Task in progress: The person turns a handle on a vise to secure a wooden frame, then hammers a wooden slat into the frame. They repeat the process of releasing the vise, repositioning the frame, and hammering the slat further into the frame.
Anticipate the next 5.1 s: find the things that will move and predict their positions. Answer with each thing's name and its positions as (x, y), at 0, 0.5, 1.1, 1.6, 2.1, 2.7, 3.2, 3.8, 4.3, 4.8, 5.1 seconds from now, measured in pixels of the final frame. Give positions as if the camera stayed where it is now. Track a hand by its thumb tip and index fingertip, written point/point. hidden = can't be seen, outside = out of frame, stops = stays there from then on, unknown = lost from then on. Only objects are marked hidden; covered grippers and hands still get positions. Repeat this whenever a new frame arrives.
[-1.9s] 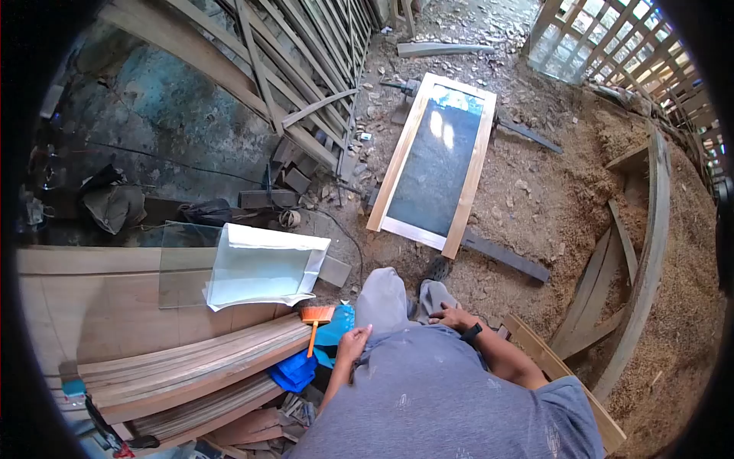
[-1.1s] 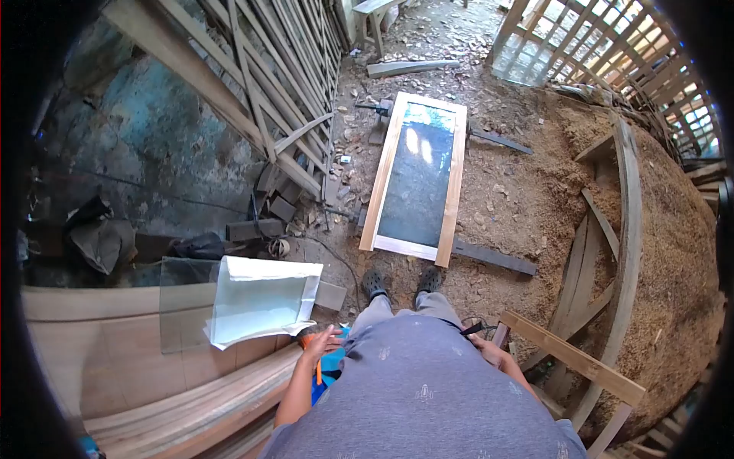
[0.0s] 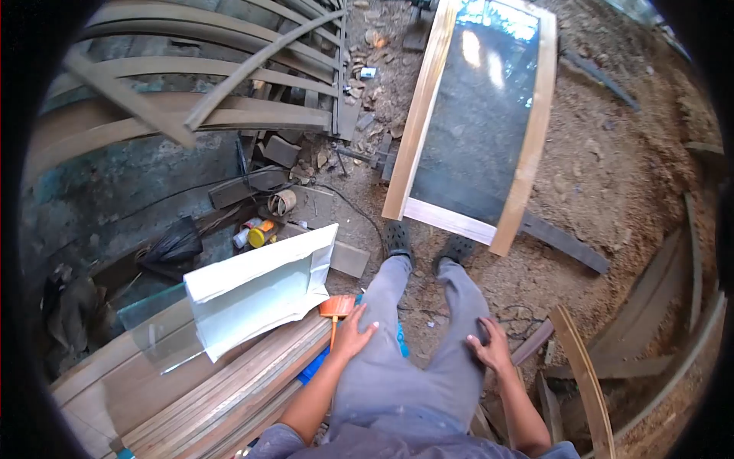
wooden frame with glass pane: (479, 112) (479, 112) (479, 112) (450, 146) (415, 151) (418, 151) (479, 163) (488, 140) (487, 151) (439, 159) (448, 144)
left hand: (378, 325)/(364, 305) (385, 206)/(385, 205) (379, 189)/(368, 174) (386, 181)/(392, 152) (399, 195)/(402, 190) (398, 193)/(401, 191) (402, 201)/(398, 193) (403, 201)/(397, 191) (409, 201)/(405, 194) (403, 202)/(405, 193) (339, 161)/(334, 160)
right hand: (470, 339)/(482, 318) (477, 262)/(483, 244) (550, 219)/(554, 219) (533, 188)/(534, 183) (527, 172)/(536, 172) (524, 175)/(531, 175) (536, 213)/(540, 211) (505, 237)/(508, 238) (508, 236)/(511, 233) (520, 233)/(519, 235) (521, 233)/(520, 234)

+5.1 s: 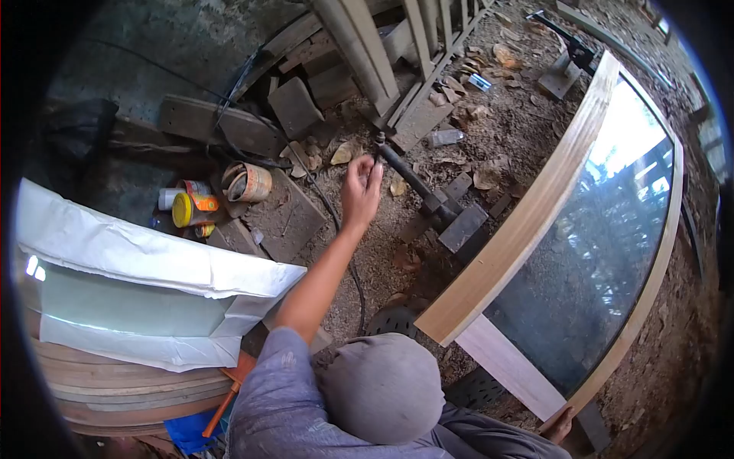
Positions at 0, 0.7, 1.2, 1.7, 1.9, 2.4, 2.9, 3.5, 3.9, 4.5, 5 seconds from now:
wooden frame with glass pane: (596, 243) (587, 246) (576, 241) (575, 240) (579, 244) (577, 238) (577, 238) (579, 235) (577, 238) (575, 235) (622, 231)
metal vise handle: (376, 158) (384, 139) (385, 135) (391, 114) (401, 114) (379, 143) (366, 125) (374, 150) (405, 125) (368, 131) (378, 141)
left hand: (379, 167)/(370, 161) (383, 133)/(384, 133) (392, 136)/(378, 150) (389, 117)/(387, 105) (409, 118)/(414, 105) (359, 153)/(365, 171) (363, 124)/(360, 120) (337, 150)/(343, 170) (395, 107)/(392, 101) (358, 126)/(362, 118) (365, 150)/(361, 155)

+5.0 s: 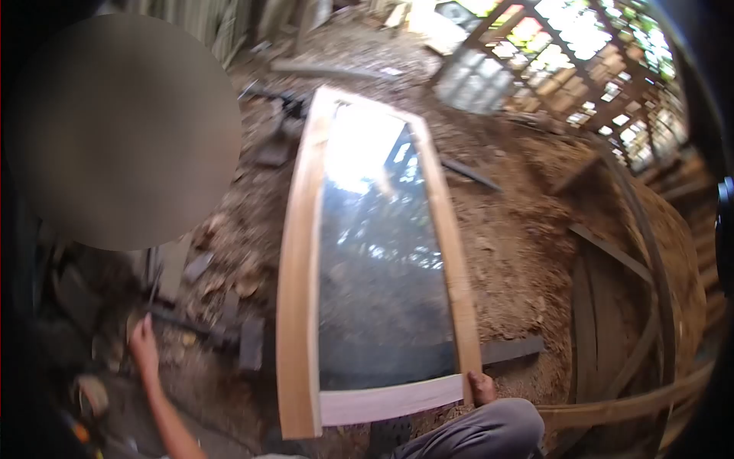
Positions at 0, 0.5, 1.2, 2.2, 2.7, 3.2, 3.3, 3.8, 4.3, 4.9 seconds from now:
wooden frame with glass pane: (378, 247) (382, 241) (379, 242) (374, 246) (373, 255) (372, 255) (373, 254) (373, 257) (371, 256) (375, 261)
metal vise handle: (153, 298) (154, 255) (140, 317) (135, 302) (159, 283) (132, 311) (145, 283) (151, 290) (154, 299) (154, 299)
left hand: (146, 318)/(147, 323) (154, 265)/(144, 264) (114, 336)/(120, 334) (129, 298)/(125, 291) (147, 303)/(151, 312) (121, 309)/(123, 308) (144, 271)/(140, 274) (140, 304)/(145, 314) (148, 294)/(112, 282) (240, 366)/(246, 312)

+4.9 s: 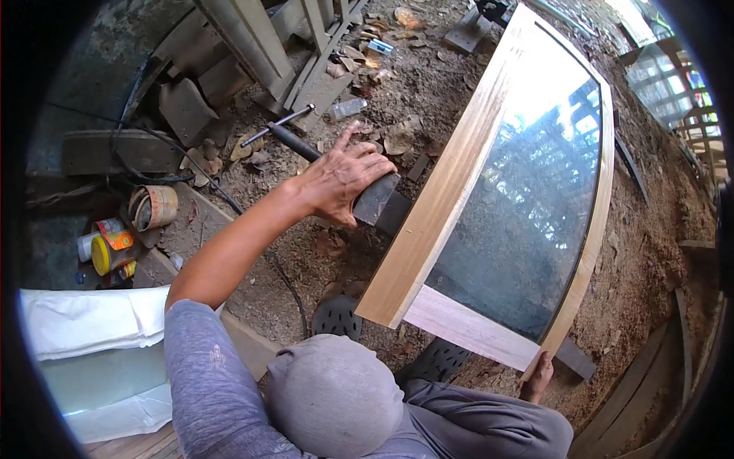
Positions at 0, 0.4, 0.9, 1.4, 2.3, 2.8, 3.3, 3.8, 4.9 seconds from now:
wooden frame with glass pane: (528, 189) (520, 192) (516, 187) (523, 199) (509, 204) (533, 185) (533, 180) (539, 180) (531, 169)
left hand: (352, 220)/(393, 165) (372, 251)/(345, 218) (376, 283)/(369, 262) (376, 276)/(369, 264) (379, 275)/(365, 259) (367, 276)/(364, 267) (358, 280)/(356, 272) (363, 282)/(358, 272) (347, 291)/(341, 278)
right hand: (549, 352)/(539, 350) (548, 352)/(537, 352) (526, 351)/(516, 348) (513, 341)/(507, 338) (513, 369)/(503, 374) (498, 356)/(498, 349) (499, 361)/(495, 352) (501, 368)/(488, 360) (499, 358)/(489, 350)

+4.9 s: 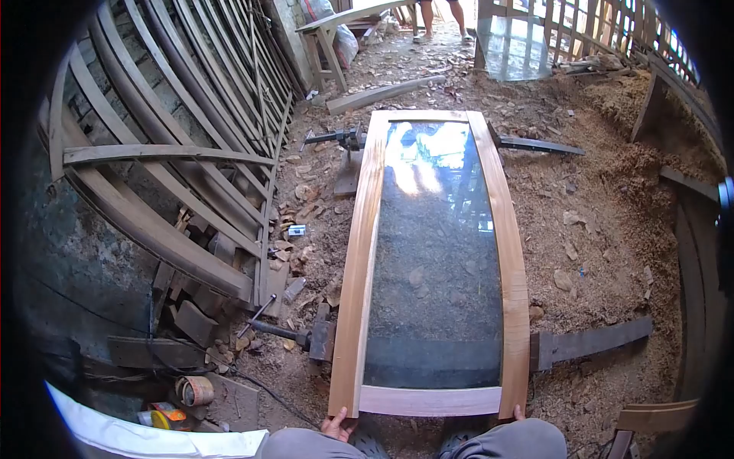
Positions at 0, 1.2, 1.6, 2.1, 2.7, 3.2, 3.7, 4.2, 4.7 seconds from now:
wooden frame with glass pane: (434, 247) (436, 285) (438, 290) (440, 287) (429, 292) (427, 288) (428, 264) (430, 249) (441, 251)
left hand: (344, 409)/(340, 403) (345, 392)/(346, 389) (342, 391)/(343, 387) (344, 395)/(344, 392) (340, 400)/(343, 397) (342, 401)/(345, 398) (343, 399)/(344, 394) (348, 388)/(339, 382) (345, 330)/(321, 311)
right hand: (518, 399)/(510, 398) (517, 404)/(511, 400) (517, 403)/(510, 401) (518, 404)/(513, 399) (519, 400)/(511, 399) (520, 402)/(513, 398) (522, 400)/(512, 398) (518, 400)/(510, 404) (567, 332)/(570, 339)

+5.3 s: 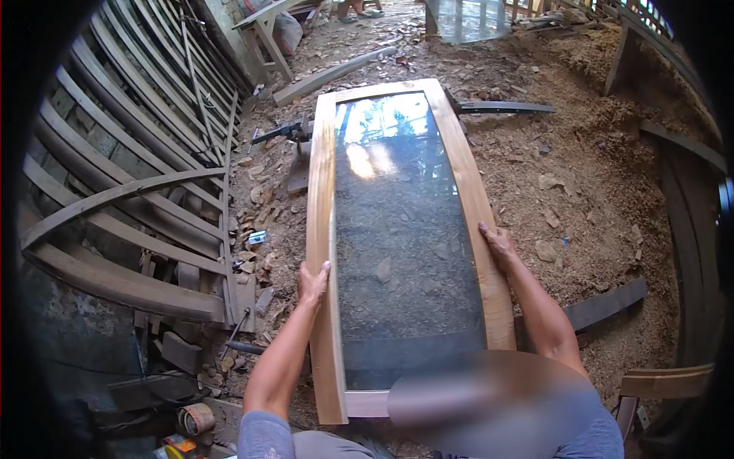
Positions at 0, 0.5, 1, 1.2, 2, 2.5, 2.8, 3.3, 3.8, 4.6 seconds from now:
wooden frame with glass pane: (401, 235) (402, 240) (389, 244) (379, 250) (386, 278) (392, 290) (393, 290) (408, 292) (413, 293) (384, 277)
left hand: (329, 263)/(314, 260) (334, 264)/(310, 261) (324, 359)/(313, 333) (311, 405)/(295, 392) (330, 411)/(333, 406) (326, 412)/(330, 407) (327, 407)/(331, 402) (328, 407)/(332, 404) (331, 406)/(330, 403) (313, 399)/(302, 395)
right hand: (479, 223)/(478, 232) (475, 225)/(492, 223) (485, 241)/(499, 220) (515, 346)/(511, 347) (501, 392)/(497, 390) (515, 391)/(510, 387) (514, 389)/(510, 385) (510, 393)/(507, 390) (516, 397)/(521, 393) (523, 390)/(526, 387)

